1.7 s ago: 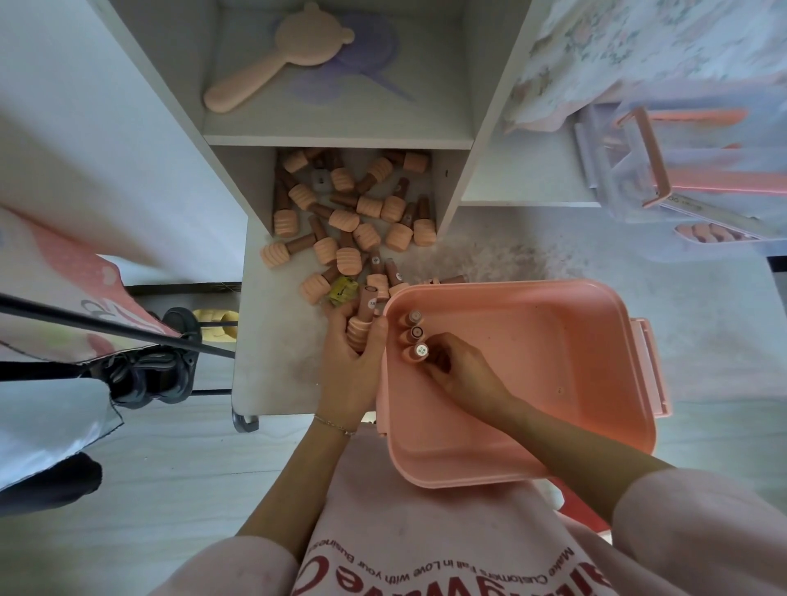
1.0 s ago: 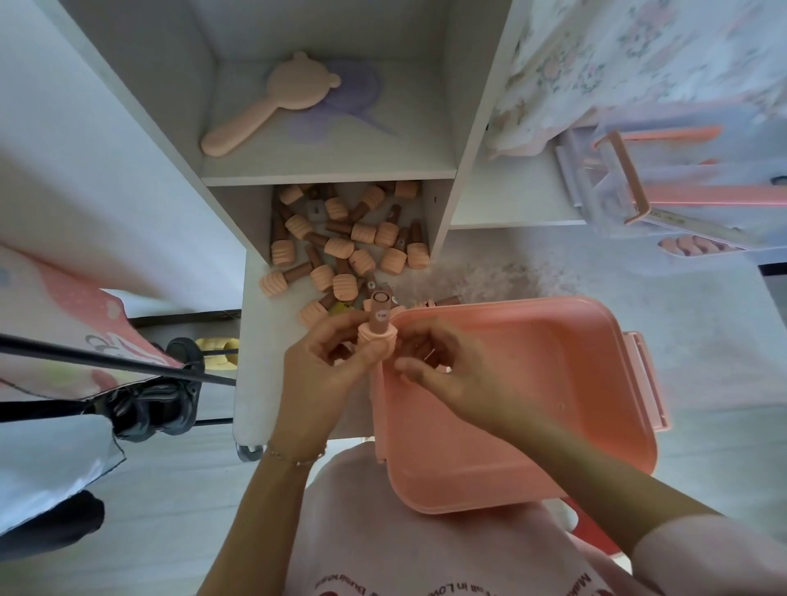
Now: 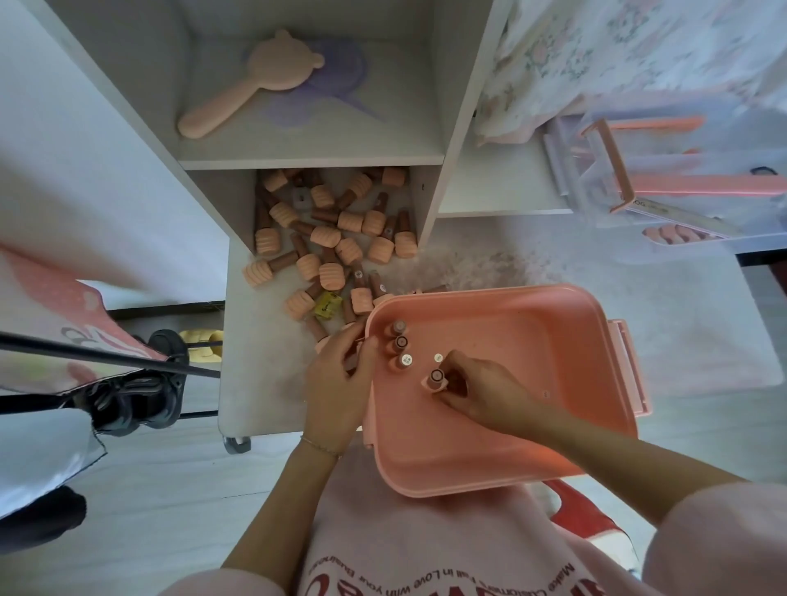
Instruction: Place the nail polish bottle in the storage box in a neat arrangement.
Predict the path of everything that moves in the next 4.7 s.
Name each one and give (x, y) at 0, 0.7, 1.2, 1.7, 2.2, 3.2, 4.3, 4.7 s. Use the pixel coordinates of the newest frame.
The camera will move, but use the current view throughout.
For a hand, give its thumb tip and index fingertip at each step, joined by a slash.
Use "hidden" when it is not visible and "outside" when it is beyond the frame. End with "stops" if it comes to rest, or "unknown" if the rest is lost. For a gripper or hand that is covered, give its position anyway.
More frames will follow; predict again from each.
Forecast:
peach nail polish bottle with dark-topped cap: (435, 380) (409, 383) (403, 378) (404, 375) (404, 376) (400, 355) stops
peach ribbed nail polish bottle: (379, 290) (379, 290) (379, 290) (379, 290) (379, 290) (379, 290) (379, 291) (378, 241)
left hand: (370, 335)/(375, 315) (369, 332)/(372, 314) (370, 331)/(373, 312) (369, 331)/(372, 312) (369, 332)/(372, 313) (310, 313)/(317, 303) (294, 314)/(289, 301) (306, 301)/(299, 275)
right hand: (434, 390)/(440, 371) (416, 389)/(419, 380) (409, 382)/(418, 377) (409, 380)/(418, 376) (411, 381)/(416, 375) (403, 253)/(398, 245) (363, 284)/(382, 287) (371, 231)/(373, 238)

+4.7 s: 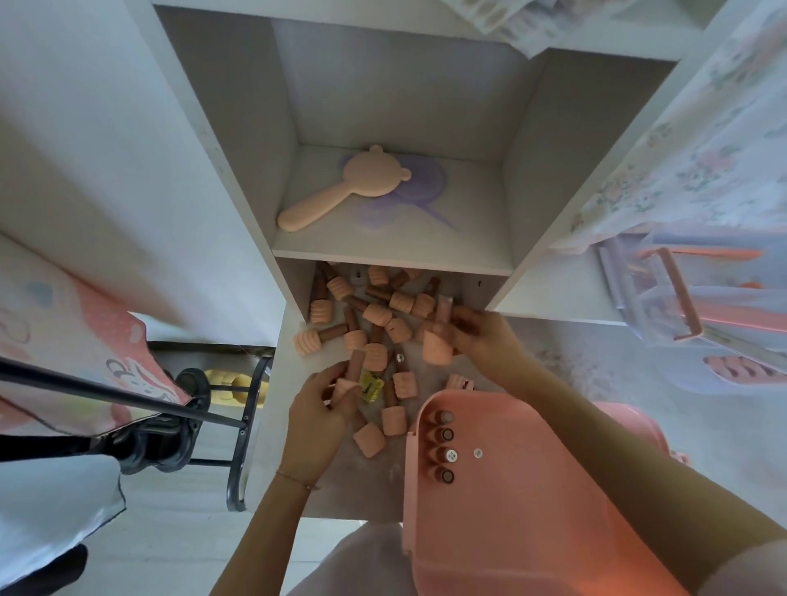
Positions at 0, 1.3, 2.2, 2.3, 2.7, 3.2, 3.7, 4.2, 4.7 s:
peach ribbed nail polish bottle: (439, 339) (484, 469) (464, 468) (461, 468) (451, 468) (446, 466) stops
peach ribbed nail polish bottle: (348, 381) (400, 416) (397, 405) (396, 405) (397, 406) (396, 405) (397, 406) (393, 411) (450, 415)
left hand: (356, 383)/(353, 356) (420, 414)/(403, 399) (417, 401)/(403, 389) (417, 400)/(403, 388) (418, 401)/(405, 389) (416, 401)/(404, 388) (418, 401)/(405, 387) (414, 400)/(396, 385) (453, 433)/(447, 400)
right hand: (431, 326)/(433, 334) (485, 483)/(477, 469) (470, 469)/(471, 461) (467, 470)/(469, 461) (459, 470)/(462, 461) (455, 467)/(458, 460) (451, 463)/(461, 460) (471, 470)/(476, 463) (478, 408)/(479, 393)

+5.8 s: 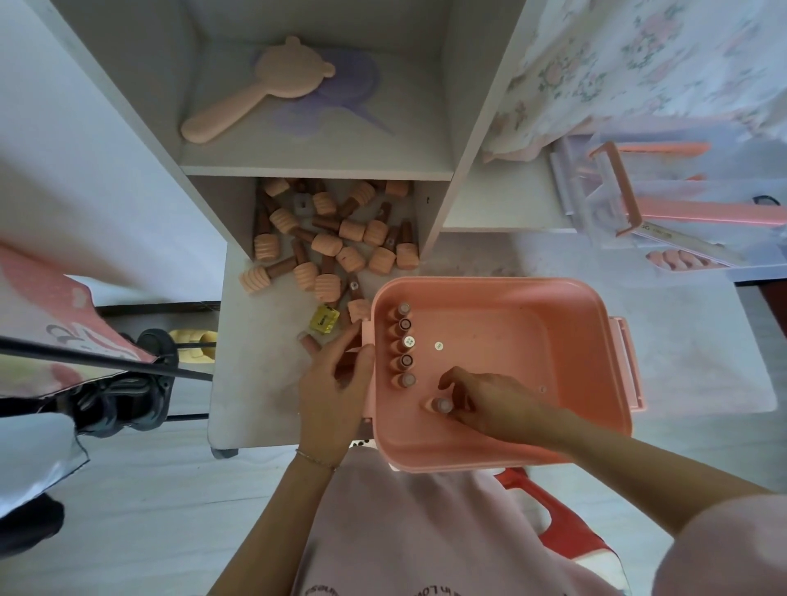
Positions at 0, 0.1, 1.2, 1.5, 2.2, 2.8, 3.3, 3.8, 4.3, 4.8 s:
peach ribbed nail polish bottle: (439, 404) (439, 404) (405, 399) stops
left hand: (368, 344)/(368, 318) (369, 343)/(366, 318) (369, 344)/(369, 319) (369, 345)/(369, 319) (368, 345)/(368, 320) (368, 344)/(367, 319) (368, 341)/(367, 318) (366, 343)/(368, 319) (368, 343)/(369, 321) (313, 298)/(313, 290)
right hand: (444, 402)/(437, 379) (440, 401)/(435, 381) (414, 403)/(420, 391) (414, 403)/(421, 393) (405, 413)/(428, 416) (402, 398)/(424, 410) (403, 403)/(425, 412) (411, 403)/(430, 406) (437, 398)/(442, 395) (392, 248)/(387, 247)

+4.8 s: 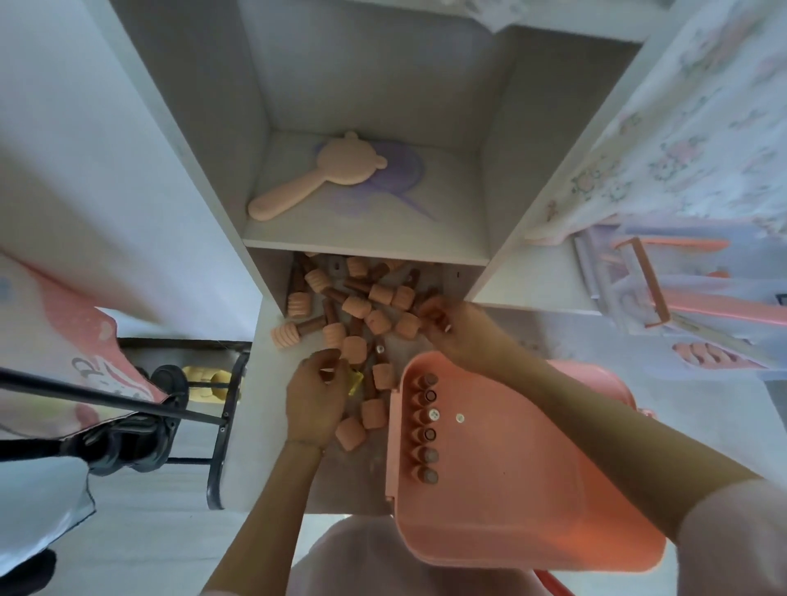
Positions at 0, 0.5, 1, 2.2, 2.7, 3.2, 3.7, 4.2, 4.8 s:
peach ribbed nail polish bottle: (409, 322) (403, 323) (407, 311) (461, 386) (453, 384) stops
peach nail polish bottle with white-labelled cap: (354, 345) (346, 340) (340, 349) (386, 376) (391, 378) (392, 379) (387, 377) (459, 416) (494, 416)
left hand: (341, 360)/(340, 351) (354, 341)/(347, 333) (344, 361)/(334, 344) (400, 380)/(386, 354) (401, 383)/(393, 356) (400, 382)/(390, 352) (400, 384)/(389, 355) (455, 432)/(461, 396) (409, 390)/(401, 353)
right hand: (423, 320)/(417, 316) (392, 317)/(411, 314) (395, 329)/(399, 312) (456, 394)/(457, 380) (449, 391)/(451, 380) (448, 391)/(451, 380) (458, 403)/(467, 376) (487, 409)/(480, 387) (495, 420)/(494, 411)

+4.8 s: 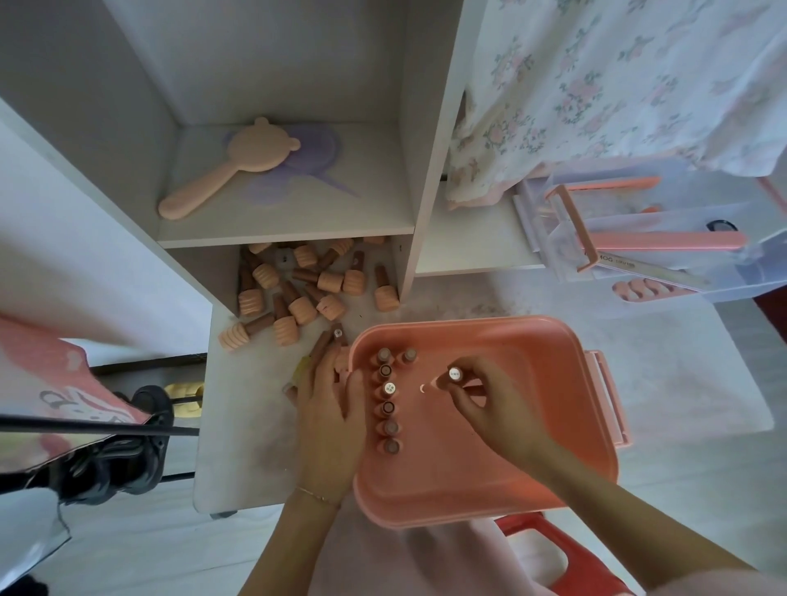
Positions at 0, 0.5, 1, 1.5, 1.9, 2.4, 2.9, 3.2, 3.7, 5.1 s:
peach nail polish bottle with white-labelled cap: (445, 380) (433, 376) (422, 374) (412, 372) stops
peach ribbed nail polish bottle: hidden hidden hidden hidden hidden hidden hidden hidden (390, 330) (469, 393)
peach nail polish bottle with white-labelled cap: (241, 333) (241, 333) (241, 333) (241, 333) (241, 333) (241, 333) (241, 333) (241, 333) (244, 331) (311, 382)
left hand: (355, 368)/(345, 332) (351, 368)/(358, 345) (352, 369)/(357, 345) (350, 371)/(355, 349) (351, 371)/(355, 350) (350, 370)/(355, 347) (346, 369)/(356, 353) (254, 352)/(252, 336) (241, 342)/(232, 332) (325, 380)/(313, 359)
right hand: (449, 385)/(445, 376) (435, 387)/(434, 369) (418, 384)/(425, 374) (410, 384)/(418, 374) (409, 383)/(417, 373) (410, 385)/(422, 367) (431, 329)/(424, 324) (347, 289)/(338, 283) (341, 342)/(331, 327) (460, 402)/(453, 395)

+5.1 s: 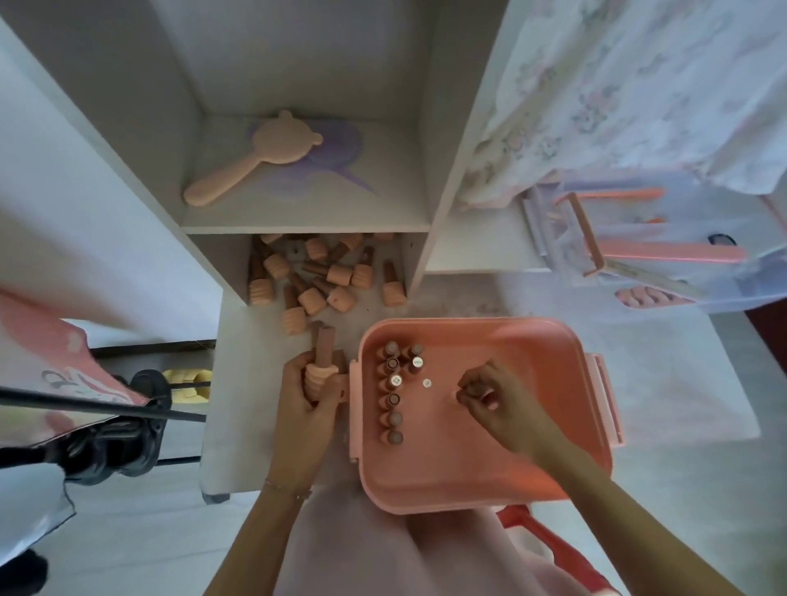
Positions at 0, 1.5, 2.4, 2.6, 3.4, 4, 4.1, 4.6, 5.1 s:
peach ribbed nail polish bottle: (473, 390) (421, 385) stops
peach nail polish bottle with white-labelled cap: (322, 371) (335, 380) (335, 379) (335, 380) (414, 389) (436, 411) (434, 411) (433, 411) (423, 403)
left hand: (336, 370)/(325, 349) (356, 383)/(336, 357) (358, 382)/(338, 356) (351, 386)/(339, 354) (396, 405)/(395, 369) (359, 384)/(360, 359) stops
right hand: (464, 398)/(458, 391) (423, 395)/(428, 384) (423, 403)/(427, 380) (437, 396)/(440, 384) (438, 381)/(441, 377) (433, 414)/(435, 402) (429, 416)/(432, 399) (435, 419)/(436, 409) (426, 412)/(428, 402)

